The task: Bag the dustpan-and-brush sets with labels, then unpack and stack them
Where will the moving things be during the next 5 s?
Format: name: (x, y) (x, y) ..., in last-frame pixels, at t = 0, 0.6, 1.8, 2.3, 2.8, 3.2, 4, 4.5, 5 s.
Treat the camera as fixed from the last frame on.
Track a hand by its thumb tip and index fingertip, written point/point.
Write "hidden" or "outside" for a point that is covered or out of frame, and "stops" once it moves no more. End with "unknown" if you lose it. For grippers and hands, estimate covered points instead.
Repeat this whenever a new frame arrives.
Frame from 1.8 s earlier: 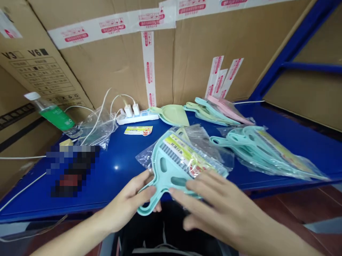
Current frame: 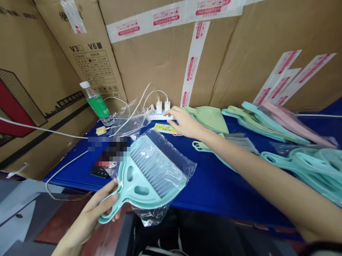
teal dustpan: (147, 179) (185, 173) (207, 143) (203, 144) (201, 145) (203, 144) (203, 106) (217, 116) (222, 118)
teal hand brush: (145, 174) (184, 168) (206, 139) (201, 140) (200, 140) (200, 143) (252, 138) (236, 145) (239, 146)
clear plastic bag: (155, 174) (195, 173) (157, 140) (143, 127) (133, 117) (129, 119) stops
teal dustpan: (318, 167) (318, 167) (318, 167) (318, 167) (318, 167) (318, 167) (318, 167) (318, 167) outside
teal hand brush: (318, 164) (318, 164) (318, 164) (318, 164) (318, 164) (318, 164) (318, 164) (318, 164) outside
left hand: (120, 192)/(121, 178) (165, 147)/(158, 162) (154, 118)/(148, 128) unknown
right hand: (166, 124)/(162, 123) (205, 154)/(204, 156) (226, 132)/(216, 130) (222, 134)/(222, 134) (221, 138)/(218, 135) (230, 129)/(219, 130) (236, 157)/(235, 157) (218, 152)/(219, 149) (327, 164)/(311, 154)

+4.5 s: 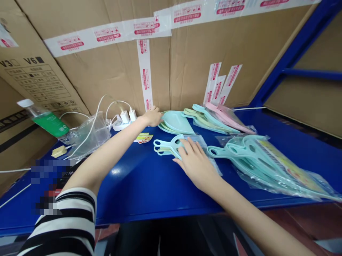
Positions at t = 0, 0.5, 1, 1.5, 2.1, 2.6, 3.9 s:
teal dustpan: (262, 155) (258, 152) (254, 157) (197, 196) (132, 210) (126, 213) (100, 208)
teal hand brush: (259, 151) (258, 149) (250, 154) (192, 188) (131, 207) (126, 209) (99, 204)
clear plastic bag: (275, 160) (278, 154) (277, 163) (209, 211) (122, 219) (114, 218) (105, 209)
yellow paper label: (281, 160) (276, 159) (271, 157) (220, 191) (132, 201) (125, 206) (133, 142)
left hand: (163, 123)/(162, 117) (163, 135)/(171, 130) (241, 159)/(233, 166) (162, 206)/(168, 183) (70, 248)/(89, 211) (67, 245)/(86, 211) (36, 238)/(57, 209)
right hand: (174, 157)/(176, 154) (234, 156)/(228, 149) (260, 176)/(244, 173) (244, 213)/(235, 203) (152, 183)/(146, 186) (132, 192)/(131, 185) (132, 134)/(125, 132)

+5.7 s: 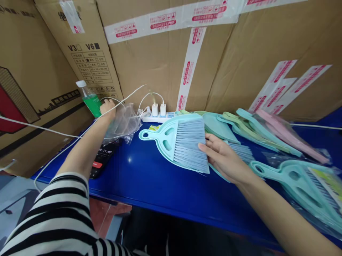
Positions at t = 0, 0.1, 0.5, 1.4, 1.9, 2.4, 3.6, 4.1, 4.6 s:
teal dustpan: (218, 126) (218, 126) (218, 126) (195, 109) (214, 117) (216, 119) (218, 121) (225, 123) (225, 123)
teal hand brush: (238, 151) (238, 151) (238, 151) (238, 151) (238, 151) (238, 151) (238, 151) (230, 151) (222, 152)
teal dustpan: (179, 144) (179, 144) (179, 147) (208, 121) hidden hidden hidden hidden hidden
teal hand brush: (176, 141) (176, 141) (176, 144) (239, 146) (230, 152) (230, 151) (240, 151) (235, 150) (232, 150)
right hand: (196, 141)/(189, 134) (197, 141)/(190, 134) (198, 142)/(188, 133) (223, 166)/(224, 165) (213, 167)/(214, 168) (218, 164)/(215, 165) (230, 161)/(225, 156) (232, 162)/(227, 161) (219, 166)/(221, 157)

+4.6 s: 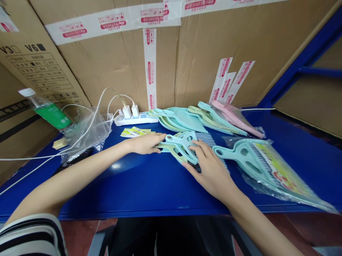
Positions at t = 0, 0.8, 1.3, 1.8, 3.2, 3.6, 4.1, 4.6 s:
teal hand brush: (193, 142) (199, 141) (197, 152) stops
teal dustpan: (259, 164) (259, 164) (259, 164) (268, 164) (105, 232) (97, 233) (71, 233) (95, 196)
teal hand brush: (255, 159) (255, 159) (255, 159) (264, 161) (98, 231) (90, 232) (63, 231) (89, 195)
clear plastic bag: (273, 171) (273, 171) (273, 171) (277, 167) (107, 229) (101, 230) (84, 228) (103, 196)
yellow paper label: (278, 167) (278, 167) (278, 167) (279, 160) (122, 214) (121, 213) (140, 147) (126, 139)
left hand: (160, 153)/(166, 144) (164, 115)/(170, 115) (164, 115)/(168, 111) (235, 158)/(230, 151) outside/(73, 227) outside/(62, 234) outside/(19, 238) (44, 223)/(71, 199)
right hand: (183, 160)/(186, 150) (189, 155)/(189, 142) (232, 156)/(221, 151) (288, 173)/(282, 169) (136, 214)/(131, 221) (118, 217)/(109, 197) (139, 146)/(131, 131) (115, 142)/(113, 145)

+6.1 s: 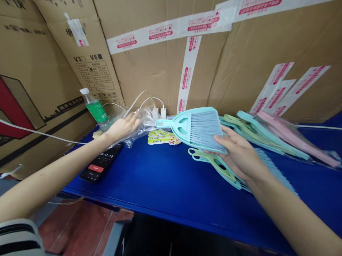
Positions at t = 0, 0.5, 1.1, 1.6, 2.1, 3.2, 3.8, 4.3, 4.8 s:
teal dustpan: (195, 130) (193, 132) (188, 135) (188, 135) (187, 139) (187, 118) (215, 119) (219, 122) (227, 123)
teal hand brush: (191, 128) (189, 130) (185, 133) (183, 134) (182, 137) (310, 157) (275, 126) (260, 122) hidden
clear plastic bag: (136, 124) (125, 121) (120, 130) (122, 129) (115, 132) stops
left hand: (133, 121)/(136, 125) (129, 113)/(138, 113) (134, 125)/(133, 122) (127, 131)/(130, 118) (163, 144)/(166, 131) (169, 127)/(163, 118) (196, 117)/(199, 115) (201, 116)/(201, 118) (210, 118)/(210, 118)
right hand: (209, 133)/(205, 121) (208, 134)/(203, 124) (203, 136)/(197, 127) (203, 138)/(193, 127) (205, 137)/(194, 129) (295, 173)/(288, 180) (269, 136)/(265, 133) (241, 134)/(235, 126) unknown

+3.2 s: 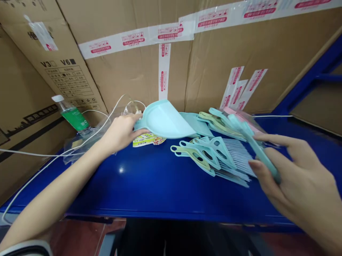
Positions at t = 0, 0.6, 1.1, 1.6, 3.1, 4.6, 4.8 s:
teal dustpan: (165, 119) (191, 118) (194, 121) (202, 121) (192, 123) stops
teal hand brush: (254, 142) (234, 120) (227, 117) hidden hidden (218, 129) (218, 129)
bagged pink dustpan-and-brush set: (247, 121) (247, 121) (247, 121) (247, 121) (267, 120) (137, 189) (135, 190)
left hand: (149, 129)/(144, 121) (176, 118)/(178, 115) (179, 116)/(180, 118) (188, 117)/(188, 117) (242, 112)/(241, 114) (98, 207)/(120, 190) (93, 212)/(117, 194)
right hand: (243, 157)/(242, 163) (230, 129)/(228, 127) (214, 129)/(209, 123) unknown

